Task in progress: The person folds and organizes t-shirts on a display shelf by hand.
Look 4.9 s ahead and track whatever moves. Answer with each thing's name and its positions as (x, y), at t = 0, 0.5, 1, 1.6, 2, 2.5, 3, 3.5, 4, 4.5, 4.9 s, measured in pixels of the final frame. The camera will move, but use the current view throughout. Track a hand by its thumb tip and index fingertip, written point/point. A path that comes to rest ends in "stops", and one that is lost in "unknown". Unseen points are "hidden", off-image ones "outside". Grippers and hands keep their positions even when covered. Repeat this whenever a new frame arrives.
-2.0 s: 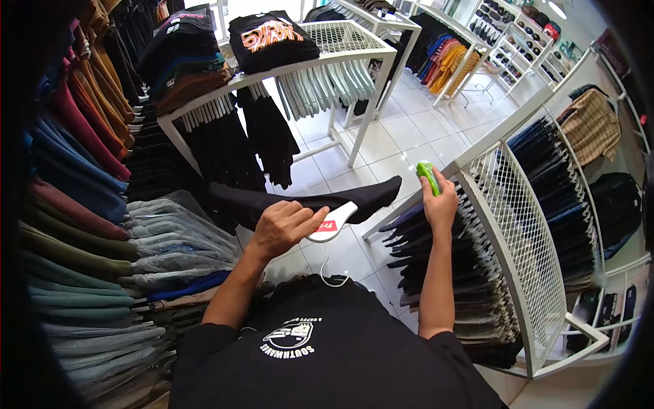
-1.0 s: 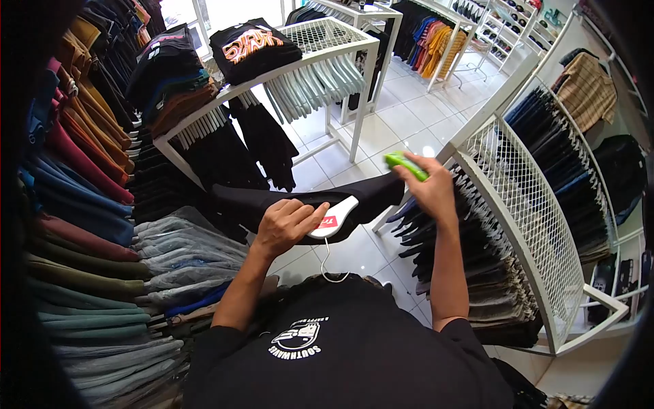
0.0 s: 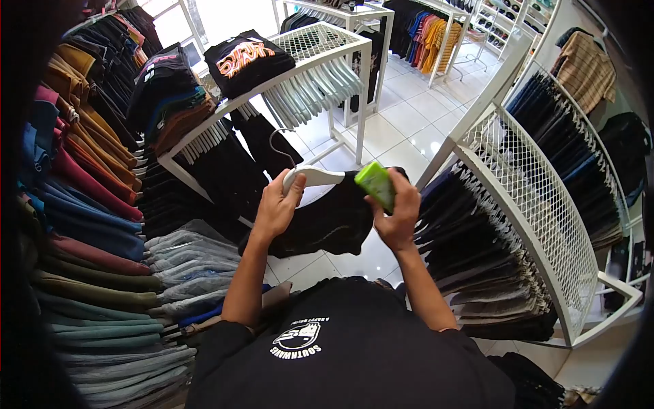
black t-shirt with small green print: (325, 217) (327, 220) (328, 208) (440, 229) (521, 309) (530, 344) (509, 339) (465, 309) (478, 321) (519, 338) (539, 323)
white hanger with red label: (305, 176) (299, 174) (307, 175) (416, 197) (524, 283) (547, 319) (533, 297) (476, 253) (522, 261) (551, 286) (582, 276)
green lint brush: (376, 185) (357, 185) (372, 184) (502, 245) (565, 323) (581, 307) stops
left hand: (303, 175)/(302, 185) (291, 168)/(301, 188) (302, 169)/(310, 188) (418, 194)/(415, 204) (529, 284)/(512, 287) (541, 336)/(540, 321) (530, 315)/(530, 296) (488, 276)/(467, 266) (516, 277)/(492, 271) (549, 305)/(545, 282) (541, 275)/(535, 256)
right hand: (370, 198)/(392, 171) (355, 196)/(370, 174) (369, 196)/(385, 175) (493, 243)/(514, 243) (560, 324)/(571, 327) (576, 308)/(585, 307) (533, 333)/(533, 323) (470, 316)/(477, 299) (523, 293)/(536, 278) (553, 317)/(561, 311) (573, 322)/(579, 320)

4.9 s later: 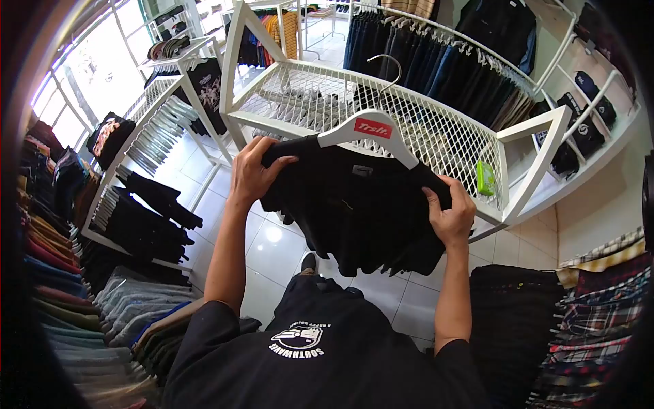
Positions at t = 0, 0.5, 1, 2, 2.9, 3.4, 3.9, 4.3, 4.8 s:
black t-shirt with small green print: (347, 210) (368, 93) (370, 123) (367, 122) (366, 124) (366, 123) (361, 120) (370, 123) (375, 128)
white hanger with red label: (372, 128) (400, 13) (392, 65) (396, 69) (385, 73) hidden hidden hidden hidden
left hand: (296, 160)/(278, 147) (333, 14)/(315, 12) (363, 62)/(345, 65) (357, 61)/(354, 67) (357, 61)/(352, 65) (356, 58)/(353, 62) (355, 59)/(351, 62) (354, 58)/(350, 60) (344, 90)/(342, 85)
right hand: (428, 187)/(440, 179) (456, 57)/(469, 65) (422, 84)/(432, 91) (403, 76)/(406, 70) (388, 66)/(392, 64) (386, 71)/(384, 71) (376, 76)/(378, 86) (423, 97)/(433, 97) (432, 100)/(441, 103)

